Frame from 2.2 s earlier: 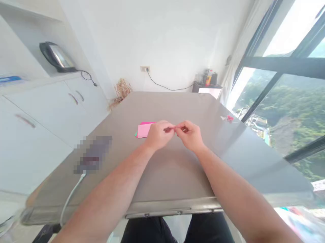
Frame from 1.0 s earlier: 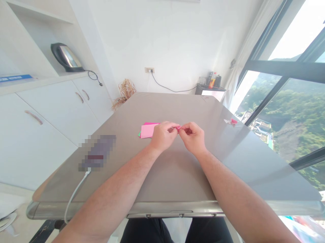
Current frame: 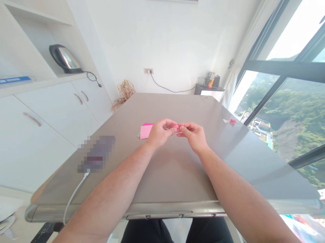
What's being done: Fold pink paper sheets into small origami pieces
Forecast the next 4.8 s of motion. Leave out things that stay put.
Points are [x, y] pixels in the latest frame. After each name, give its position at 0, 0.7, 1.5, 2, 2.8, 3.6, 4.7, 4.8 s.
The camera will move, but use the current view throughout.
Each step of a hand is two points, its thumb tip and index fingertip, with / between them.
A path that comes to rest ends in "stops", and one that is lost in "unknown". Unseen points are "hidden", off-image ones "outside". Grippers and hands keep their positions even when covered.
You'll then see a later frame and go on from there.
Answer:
small folded pink origami piece: [177, 128] [177, 128] [177, 130] [174, 134] [174, 134] [174, 134] [174, 130] [176, 132]
left hand: [179, 128]/[177, 127] [180, 131]/[178, 127] [177, 130]/[174, 130] [175, 134]/[172, 133] [175, 135]/[171, 133] [176, 134]/[172, 133] [174, 128]/[171, 130] [175, 129]/[172, 130]
right hand: [180, 127]/[178, 126] [180, 129]/[179, 130] [178, 130]/[178, 132] [174, 134]/[176, 135] [176, 134]/[177, 136] [173, 134]/[175, 137] stops

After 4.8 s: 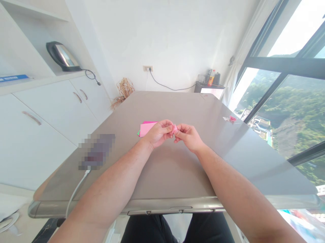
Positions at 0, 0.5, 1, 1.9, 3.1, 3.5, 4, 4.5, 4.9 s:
left hand: [175, 127]/[171, 128] [176, 126]/[175, 124] [178, 128]/[177, 133] [178, 131]/[177, 137] [178, 124]/[177, 131] [177, 122]/[176, 127] stops
right hand: [172, 131]/[174, 135] [176, 129]/[179, 130] [178, 129]/[179, 132] [182, 130]/[181, 132] [178, 126]/[177, 131] [181, 127]/[176, 126] [179, 127]/[175, 128] stops

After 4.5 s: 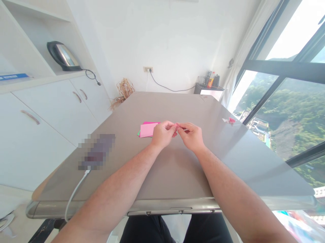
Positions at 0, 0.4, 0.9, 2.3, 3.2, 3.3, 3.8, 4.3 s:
left hand: [177, 126]/[175, 129] [176, 125]/[175, 127] [174, 125]/[175, 123] [176, 126]/[176, 125] [171, 120]/[169, 122] [170, 120]/[168, 121] [178, 126]/[174, 120] [176, 125]/[173, 123]
right hand: [179, 128]/[175, 127] [179, 129]/[174, 127] [179, 126]/[180, 128] [176, 129]/[179, 131] [179, 125]/[182, 128] stops

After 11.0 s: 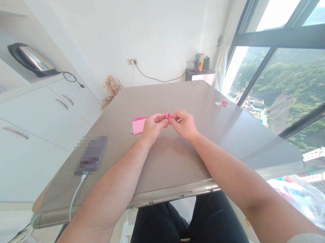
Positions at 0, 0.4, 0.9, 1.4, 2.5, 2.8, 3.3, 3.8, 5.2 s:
small folded pink origami piece: [168, 117] [169, 116] [169, 115] [168, 116] [162, 121] [163, 121] [162, 121] [162, 120] [186, 100]
right hand: [171, 120]/[169, 121] [171, 119]/[170, 122] [170, 116]/[172, 122] [171, 117]/[171, 121] [170, 123]/[172, 124] [172, 123]/[173, 125] [173, 124]/[175, 126] [172, 122]/[173, 124] [191, 106]/[188, 108]

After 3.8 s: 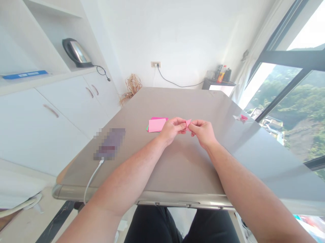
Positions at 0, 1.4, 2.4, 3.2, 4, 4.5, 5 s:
small folded pink origami piece: [188, 124] [205, 110] [241, 117] stops
left hand: [188, 124]/[187, 125] [191, 127]/[188, 123] [190, 131]/[189, 131] [190, 131]/[189, 131] [154, 118]/[155, 119] [153, 119]/[154, 119] [152, 117]/[153, 117]
right hand: [189, 127]/[191, 129] [210, 115]/[206, 116] [243, 118]/[243, 119] [243, 116]/[244, 118] [164, 130]/[164, 122] [163, 131]/[164, 129] [164, 131]/[162, 128]

